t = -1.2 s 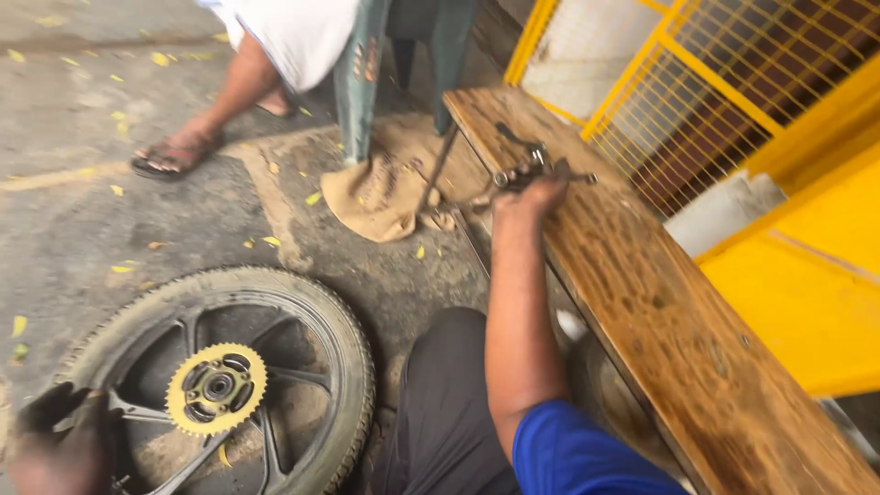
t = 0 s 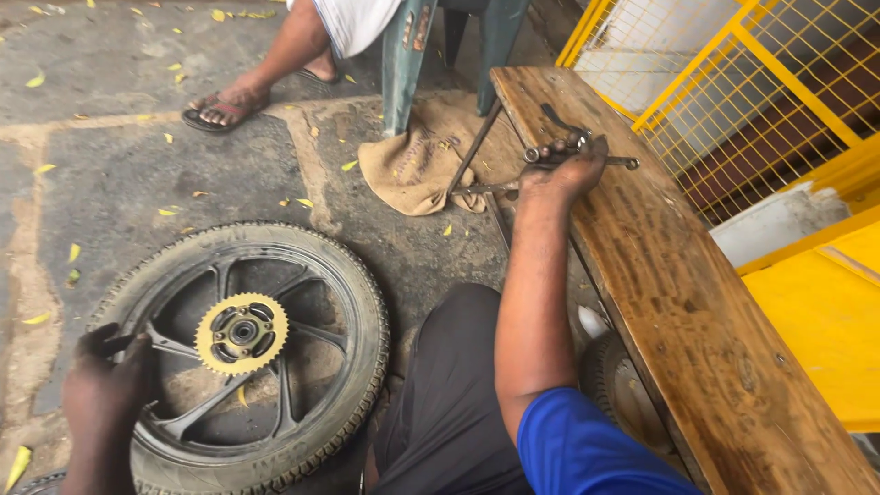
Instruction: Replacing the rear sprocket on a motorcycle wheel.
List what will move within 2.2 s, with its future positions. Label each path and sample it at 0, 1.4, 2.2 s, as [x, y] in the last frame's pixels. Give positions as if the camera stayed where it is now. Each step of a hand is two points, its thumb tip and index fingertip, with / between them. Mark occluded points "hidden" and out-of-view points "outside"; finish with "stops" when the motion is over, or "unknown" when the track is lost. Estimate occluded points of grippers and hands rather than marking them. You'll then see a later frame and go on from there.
metal ring spanner: [583, 158] [425, 176] [359, 300]
left hand: [145, 338]/[111, 330] [182, 342]/[145, 324] [192, 324]/[168, 321]
right hand: [607, 141]/[577, 140] [431, 130]/[422, 128] [320, 343]/[324, 331]

